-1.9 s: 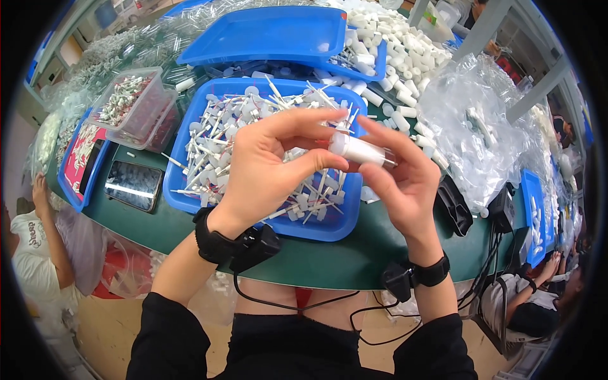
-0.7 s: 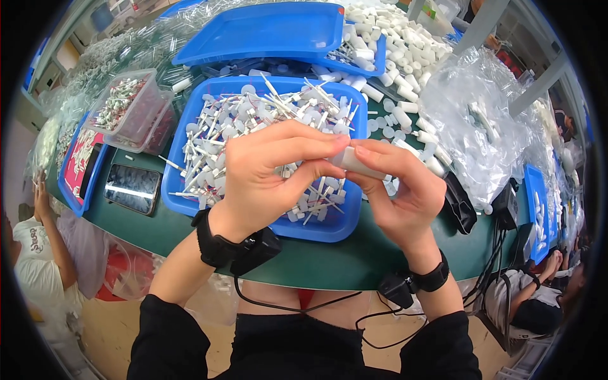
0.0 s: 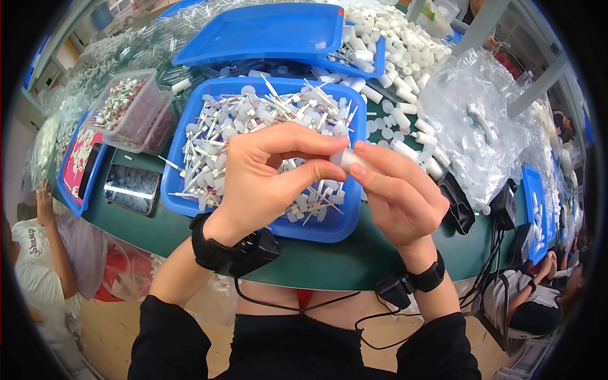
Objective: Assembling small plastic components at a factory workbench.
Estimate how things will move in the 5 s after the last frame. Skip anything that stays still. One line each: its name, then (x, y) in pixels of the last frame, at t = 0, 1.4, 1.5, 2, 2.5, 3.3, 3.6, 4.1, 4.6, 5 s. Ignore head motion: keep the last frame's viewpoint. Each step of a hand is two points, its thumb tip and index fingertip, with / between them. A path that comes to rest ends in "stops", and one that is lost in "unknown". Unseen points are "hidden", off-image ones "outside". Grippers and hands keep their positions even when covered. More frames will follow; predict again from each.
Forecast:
white cylinder assembly with translucent cap: (353, 161) (394, 164) (392, 164) (400, 163) (407, 172) (403, 138) (402, 131) stops
left hand: (332, 171)/(341, 146) (326, 161)/(331, 125) (325, 160)/(333, 127) (328, 162)/(336, 133) (331, 163)/(340, 138) (311, 163)/(318, 141) (310, 163)/(315, 147) (314, 138)/(307, 130) (308, 122)/(297, 89) (315, 132)/(308, 103)
right hand: (366, 171)/(357, 161) (411, 126)/(392, 178) (405, 127)/(398, 182) (428, 122)/(406, 187) (411, 143)/(410, 194) (384, 144)/(414, 106) (436, 135)/(438, 112) (471, 137)/(471, 122) (454, 144)/(460, 115) (429, 91)/(430, 78)

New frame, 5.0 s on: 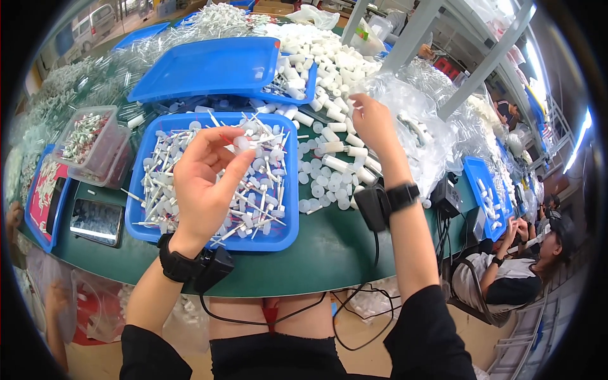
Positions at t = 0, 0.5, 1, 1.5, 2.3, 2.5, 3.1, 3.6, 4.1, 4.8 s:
thin white stem with translucent cap and wires: (243, 144) (243, 143) (254, 152) (262, 158) (262, 169) (262, 169) (261, 163) (264, 169) (261, 162) (270, 168)
white slit cylinder sleeve: (357, 197) (357, 197) (357, 197) (357, 197) (357, 197) (362, 209) (328, 160) (321, 170) (316, 166) (316, 174)
left hand: (248, 158)/(241, 135) (245, 156)/(240, 134) (253, 160)/(251, 143) (262, 169)/(257, 147) (268, 180)/(259, 159) (267, 180)/(260, 159) (259, 172)/(258, 154) (261, 175)/(262, 161) (257, 168)/(258, 148) (266, 176)/(267, 159)
right hand: (353, 108)/(354, 96) (357, 112)/(362, 104) (357, 157)/(363, 152) (367, 146)/(365, 143) (368, 182)/(373, 166) (360, 219)/(361, 203) (322, 171)/(328, 149) (313, 183)/(318, 164) (327, 173)/(342, 146) (315, 182)/(316, 163)

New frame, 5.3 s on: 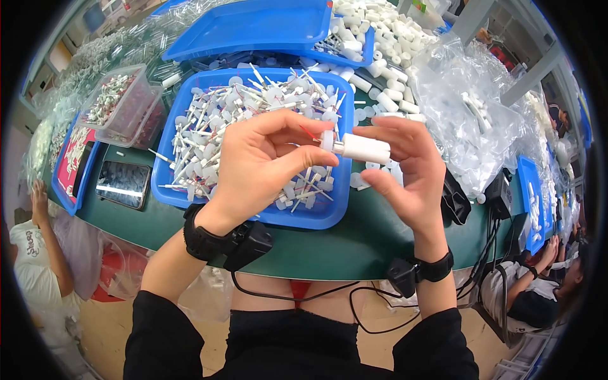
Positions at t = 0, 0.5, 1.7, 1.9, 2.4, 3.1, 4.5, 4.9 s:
thin white stem with translucent cap and wires: (329, 142) (329, 132) (299, 113) (317, 125) (300, 130) (308, 117) (300, 117) (298, 119)
white slit cylinder sleeve: (366, 149) (359, 149) (333, 115) (354, 128) (333, 134) (334, 132) (324, 126) (325, 127)
left hand: (323, 153)/(329, 135) (322, 147)/(329, 117) (308, 129)/(310, 107) (310, 131)/(311, 114) (312, 130)/(312, 121) (311, 123)/(324, 100) (309, 126)/(309, 87) (307, 123)/(308, 91)
right hand: (363, 165)/(371, 135) (354, 168)/(367, 140) (338, 205)/(360, 149) outside/(254, 358) outside (402, 112)/(409, 112) (337, 157)/(350, 139) (340, 154)/(356, 136)

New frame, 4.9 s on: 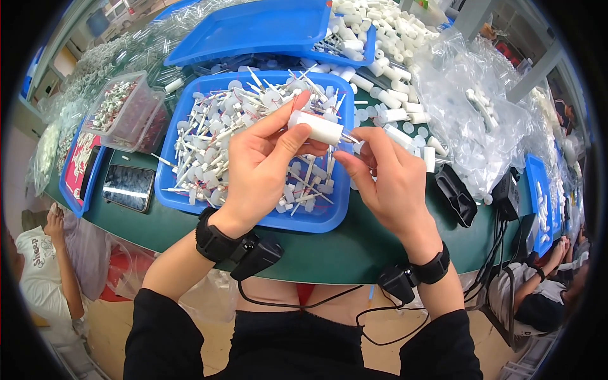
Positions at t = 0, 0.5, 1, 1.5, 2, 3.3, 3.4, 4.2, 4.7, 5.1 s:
thin white stem with translucent cap and wires: (295, 122) (311, 126) (330, 129) (328, 143) (328, 150) (329, 139) (330, 139) (379, 151) (380, 163) (367, 165)
white slit cylinder sleeve: (320, 129) (333, 138) (352, 143) (354, 149) (353, 159) (354, 148) (349, 147) (373, 164) (377, 171) (361, 176)
left hand: (304, 126)/(306, 93) (317, 137)/(325, 99) (320, 137)/(324, 114) (319, 153)/(325, 135) (312, 152)/(326, 144) (322, 154)/(331, 121) (322, 152)/(327, 106) (320, 142)/(328, 118) (319, 143)/(329, 124) (320, 144)/(330, 125)
right hand: (341, 156)/(357, 137) (336, 160)/(352, 143) (337, 154)/(345, 134) (348, 161)/(352, 139) (347, 168)/(356, 138) (347, 165)/(356, 133) (341, 165)/(344, 135) (386, 136)/(380, 186) (377, 138)/(384, 185) (391, 121)/(354, 188)

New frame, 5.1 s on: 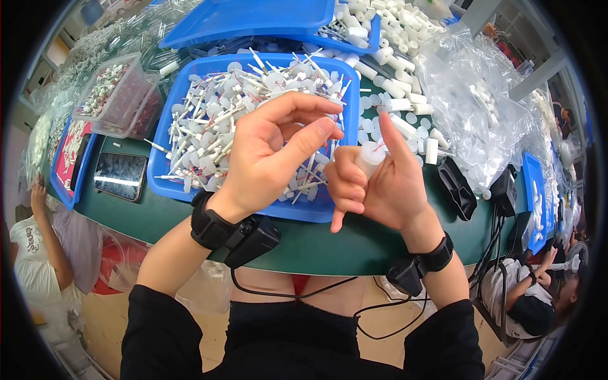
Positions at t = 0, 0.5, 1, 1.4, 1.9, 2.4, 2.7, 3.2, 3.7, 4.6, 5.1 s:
thin white stem with translucent cap and wires: (373, 153) (378, 150) (384, 152) (365, 159) (338, 120) (332, 118) (344, 129) (366, 106) (370, 108) hidden hidden
white slit cylinder sleeve: (367, 164) (371, 162) (376, 164) (363, 161) (367, 120) (360, 120) (370, 133) (376, 115) (385, 115) hidden hidden
thin white stem with translucent cap and wires: hidden hidden hidden hidden hidden hidden hidden hidden hidden (289, 71) (332, 97)
left hand: (326, 129)/(336, 110) (328, 135)/(343, 125) (328, 134)/(341, 124) (353, 184)/(366, 141) (337, 136)/(336, 111) (329, 132)/(331, 109) (337, 142)/(341, 110) (278, 115)/(278, 101) (259, 76)/(250, 76) (265, 74)/(276, 69) (292, 100)/(314, 90)
right hand: (398, 109)/(360, 177) (383, 121)/(367, 183) (396, 116)/(384, 182) (401, 142)/(350, 147) (408, 114)/(394, 106) (390, 128)/(385, 115) (383, 137)/(373, 111) (371, 120)/(390, 112) (410, 102)/(413, 102) (310, 82)/(318, 72) (348, 110)/(344, 100)

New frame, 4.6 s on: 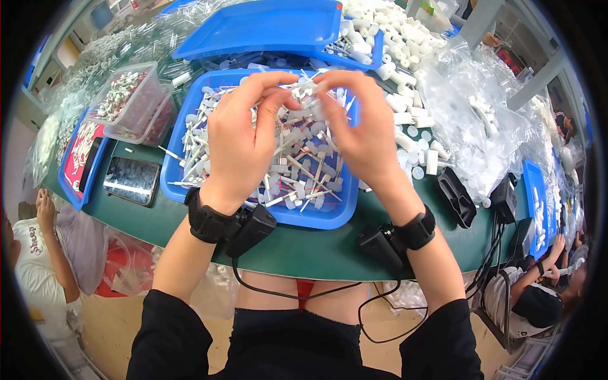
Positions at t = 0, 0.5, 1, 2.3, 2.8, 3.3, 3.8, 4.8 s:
thin white stem with translucent cap and wires: (300, 88) (339, 113) (341, 119) (349, 144) (351, 141) (356, 136) (369, 157) (340, 137)
left hand: (278, 90)/(288, 86) (303, 115)/(323, 106) (302, 122)/(322, 117) (323, 151)/(328, 145) (325, 144)/(334, 142) (323, 136)/(334, 134) (317, 147)/(332, 143) (313, 136)/(331, 129)
right hand: (319, 98)/(327, 89) (353, 124)/(350, 116) (357, 127)/(356, 118) (361, 149)/(359, 139) (361, 146)/(361, 136) (368, 144)/(369, 133) (350, 156)/(350, 147) (347, 141)/(351, 135)

